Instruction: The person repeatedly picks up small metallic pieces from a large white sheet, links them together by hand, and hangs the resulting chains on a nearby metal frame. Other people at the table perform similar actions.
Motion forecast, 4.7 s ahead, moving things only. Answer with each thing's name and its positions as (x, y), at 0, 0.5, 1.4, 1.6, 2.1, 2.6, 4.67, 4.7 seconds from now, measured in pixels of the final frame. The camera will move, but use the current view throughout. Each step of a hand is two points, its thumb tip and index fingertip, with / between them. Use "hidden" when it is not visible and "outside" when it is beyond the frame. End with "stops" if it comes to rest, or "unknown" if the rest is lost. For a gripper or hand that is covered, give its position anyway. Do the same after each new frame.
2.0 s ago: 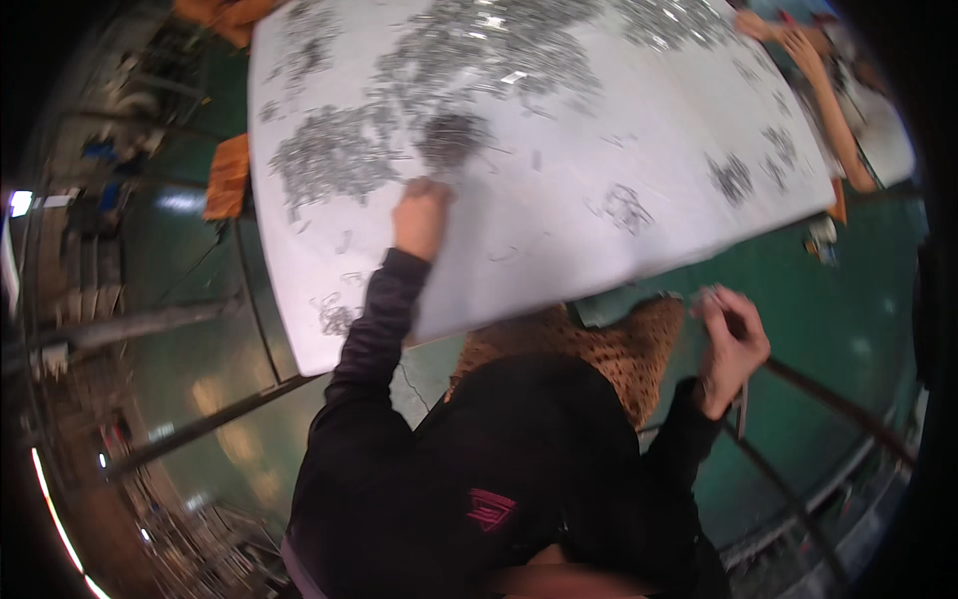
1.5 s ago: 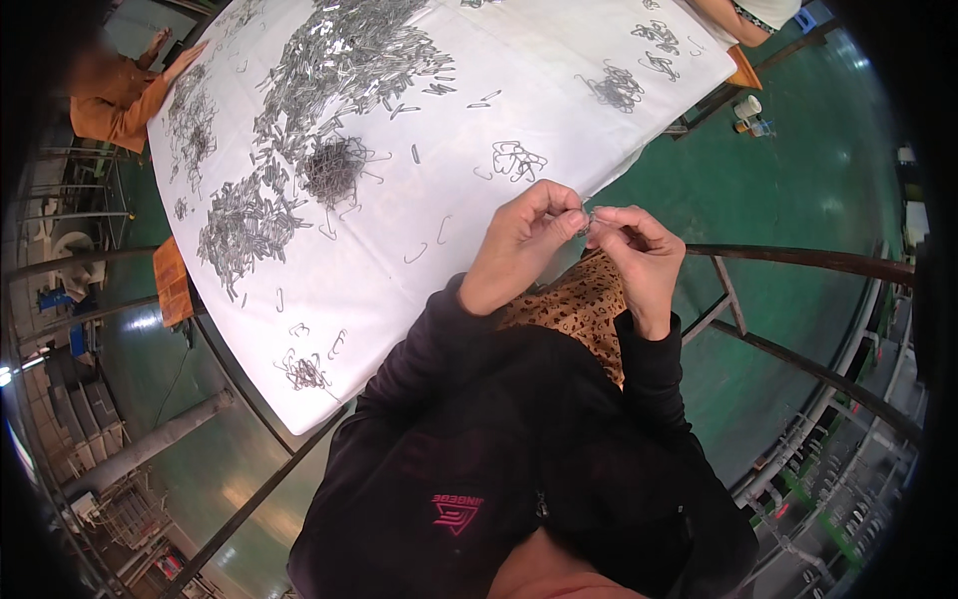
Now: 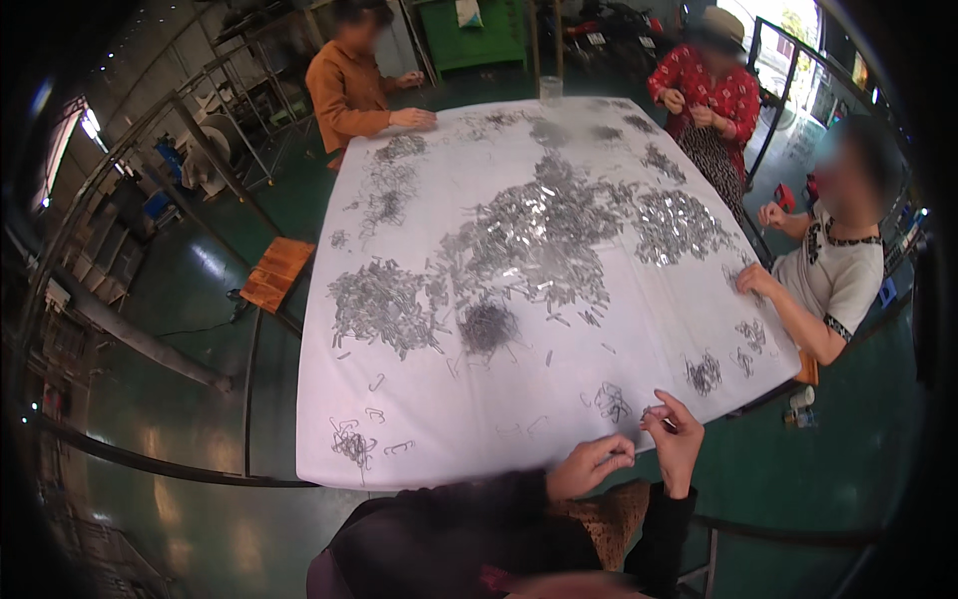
chain of metal hooks and clips: hidden (654, 458) (634, 472) (632, 473) (637, 482) (642, 479) (633, 470) (634, 471)
flat metal clip: (645, 418) (655, 454) hidden hidden hidden hidden hidden hidden
left hand: (629, 459)/(629, 456) (648, 461)/(648, 454) (489, 373)/(489, 370) (574, 422)/(579, 418) (633, 475)/(633, 469) (634, 476)/(635, 473) (460, 364)/(454, 362) (461, 365)/(455, 363)
right hand: (649, 419)/(656, 398) (664, 460)/(676, 446) (651, 473)/(657, 462) (645, 472)/(650, 462) (639, 488)/(647, 478) (687, 434)/(687, 419) (648, 472)/(656, 462) (648, 473)/(657, 462)

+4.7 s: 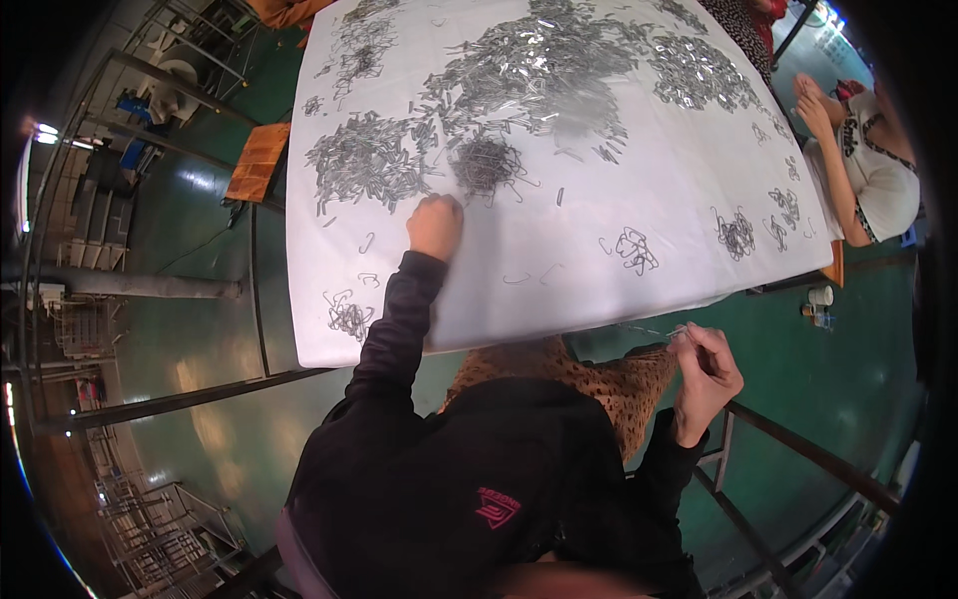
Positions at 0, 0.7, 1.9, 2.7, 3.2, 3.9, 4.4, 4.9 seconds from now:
chain of metal hooks and clips: (663, 334) (667, 332) hidden hidden (683, 318) (656, 339) (665, 330) (673, 320)
flat metal clip: hidden hidden (609, 151) (681, 266) (694, 313) hidden hidden hidden
left hand: (460, 207)/(453, 206) (668, 322)/(670, 318) (629, 337)/(634, 333) (646, 311)/(646, 308) (674, 331)/(674, 325) (437, 212)/(441, 208) (621, 266)/(625, 261) (677, 303)/(677, 292)
right hand: (679, 339)/(690, 327) (671, 338)/(679, 328) (619, 159)/(612, 152) (683, 286)/(686, 264) (697, 322)/(709, 302) (681, 339)/(688, 323) (685, 328)/(693, 311) (682, 323)/(687, 309)

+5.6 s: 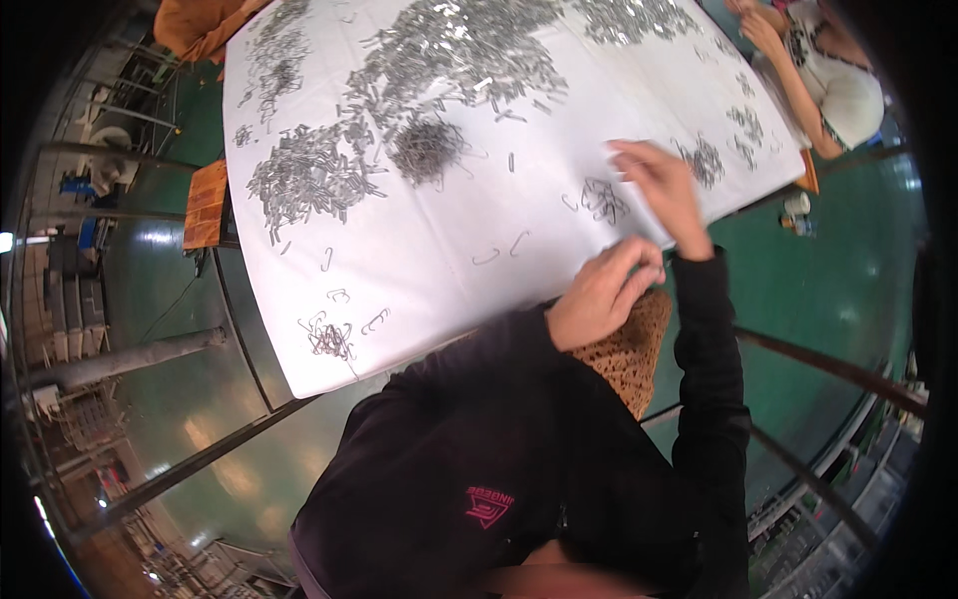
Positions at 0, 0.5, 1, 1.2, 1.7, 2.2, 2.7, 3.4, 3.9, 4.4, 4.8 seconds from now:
chain of metal hooks and clips: (660, 276) (635, 291) (645, 264) (654, 262) (654, 267) (660, 269) (669, 287) (841, 537) hidden hidden hidden
flat metal clip: (510, 162) (523, 168) (651, 253) (662, 255) hidden hidden hidden hidden hidden hidden hidden
left hand: (652, 272)/(652, 266) (631, 294)/(631, 287) (637, 268)/(635, 262) (644, 265)/(643, 257) (507, 170)/(506, 161) (566, 186)/(566, 182) (698, 256)/(697, 249) (823, 327)/(825, 322) (653, 267)/(649, 266) (647, 258)/(644, 258) (650, 269)/(644, 267)
right hand: (626, 163)/(612, 144) (546, 176)/(528, 167) (659, 256)/(657, 243) (668, 263)/(671, 245) (676, 264)/(681, 251) (676, 268)/(678, 249) (691, 281)/(697, 263) unknown

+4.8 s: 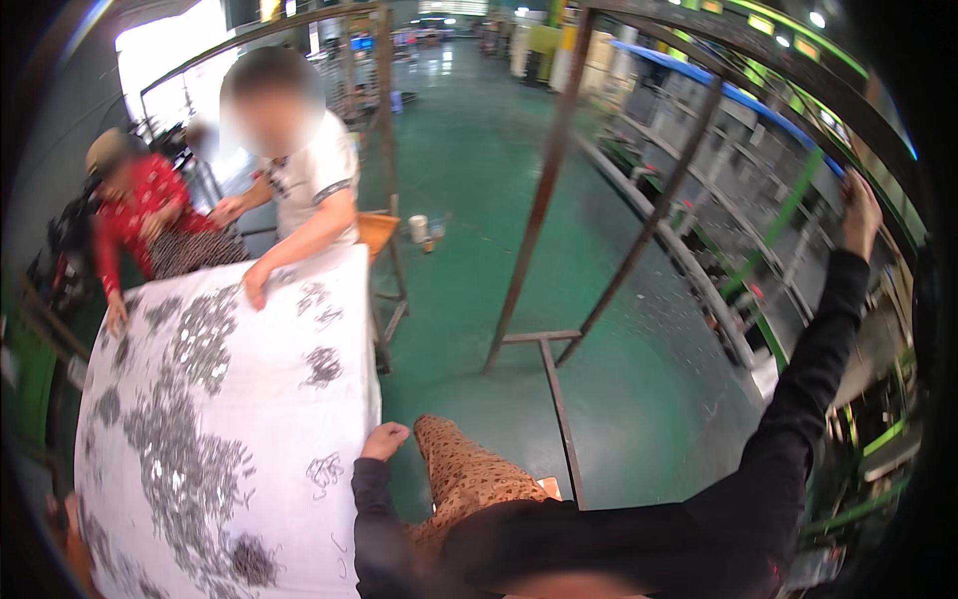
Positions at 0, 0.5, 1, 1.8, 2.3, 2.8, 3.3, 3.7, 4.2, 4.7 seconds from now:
chain of metal hooks and clips: hidden hidden hidden hidden hidden (308, 531) (328, 520) (320, 497) (326, 456) (349, 485)
flat metal clip: hidden hidden hidden hidden hidden hidden (285, 435) (281, 460) (326, 453) hidden
left hand: (407, 432)/(406, 435) (428, 447)/(422, 446) (282, 558)/(285, 568) (321, 550)/(317, 545) (322, 548)/(316, 546) (315, 540)/(309, 538) (331, 527)/(328, 525) (323, 501)/(319, 499) (323, 463)/(319, 461) (346, 492)/(344, 494)
right hand: (855, 171)/(850, 165) (583, 240)/(589, 221) (476, 268)/(469, 255) (241, 528)/(223, 529) (242, 495)/(240, 503) (259, 443)/(252, 445) (298, 437)/(294, 442) (303, 456)/(297, 456) (332, 455)/(322, 448) (306, 432)/(296, 427)

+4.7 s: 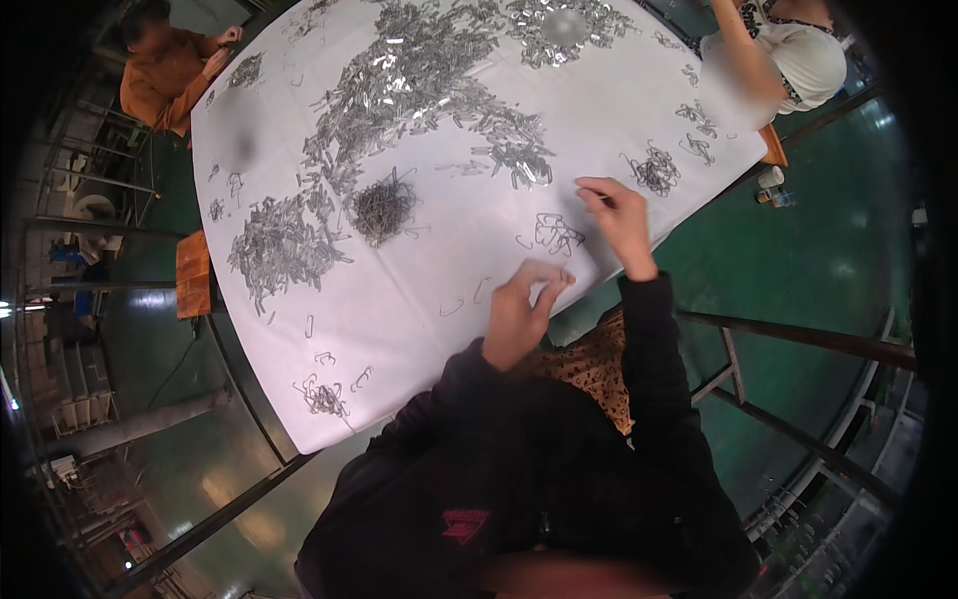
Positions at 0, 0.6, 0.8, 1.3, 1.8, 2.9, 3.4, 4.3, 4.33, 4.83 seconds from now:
chain of metal hooks and clips: (570, 280) (558, 282) (560, 271) (599, 269) (606, 273) (647, 295) (646, 310) (607, 313) (608, 313) (639, 289)
flat metal clip: hidden (530, 170) (552, 180) (609, 256) hidden hidden hidden hidden hidden hidden
flat metal clip: hidden hidden hidden hidden hidden hidden hidden (561, 176) (564, 184) (645, 280)
left hand: (560, 280)/(556, 279) (553, 289)/(550, 284) (555, 277)/(550, 271) (588, 280)/(580, 270) (548, 271)/(543, 237) (599, 280)/(603, 278) (636, 303)/(640, 294) (599, 320)/(597, 311) (599, 321)/(597, 310) (630, 309)/(627, 294)
right hand: (586, 192)/(583, 177) (549, 182)/(539, 179) (562, 199)/(551, 174) (610, 263)/(616, 232) (616, 275)/(623, 254) (648, 310)/(652, 291) (647, 322)/(652, 308) (564, 181)/(564, 176) (565, 184)/(565, 179) (650, 287)/(656, 272)

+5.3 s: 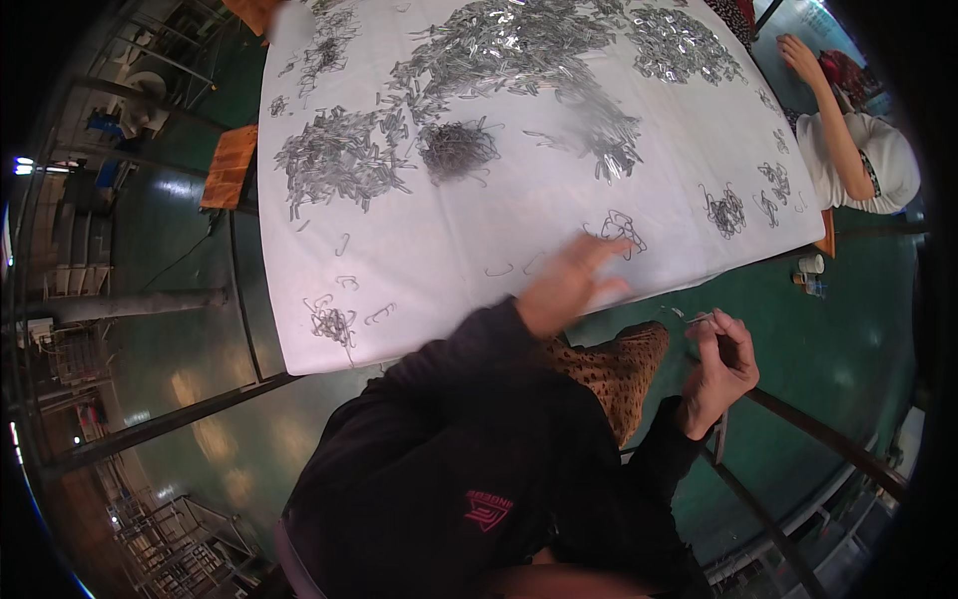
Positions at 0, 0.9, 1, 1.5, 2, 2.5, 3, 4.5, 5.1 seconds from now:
chain of metal hooks and clips: (689, 316) (689, 339) (687, 343) (686, 338) (674, 327) (656, 325) (630, 324) (663, 322) (658, 319)
wire hook: hidden (471, 140) (454, 125) (571, 175) (678, 318) hidden hidden hidden hidden
wire hook: hidden hidden hidden hidden (467, 227) (467, 227) (467, 227) (459, 229) (668, 316)
left hand: (612, 274)/(617, 254) (466, 139)/(460, 134) (460, 125)/(454, 123) (555, 193)/(552, 186) (671, 328)/(670, 320) (649, 327)/(646, 319) (625, 321)/(625, 315) (460, 232)/(462, 221) (654, 314)/(654, 303)
right hand: (702, 325)/(715, 314) (707, 338)/(718, 328) (706, 342)/(716, 333) (692, 344)/(701, 332) (668, 334)/(679, 321) (646, 203)/(643, 190) (618, 172)/(614, 166) (683, 323)/(691, 310) (657, 328)/(664, 315)

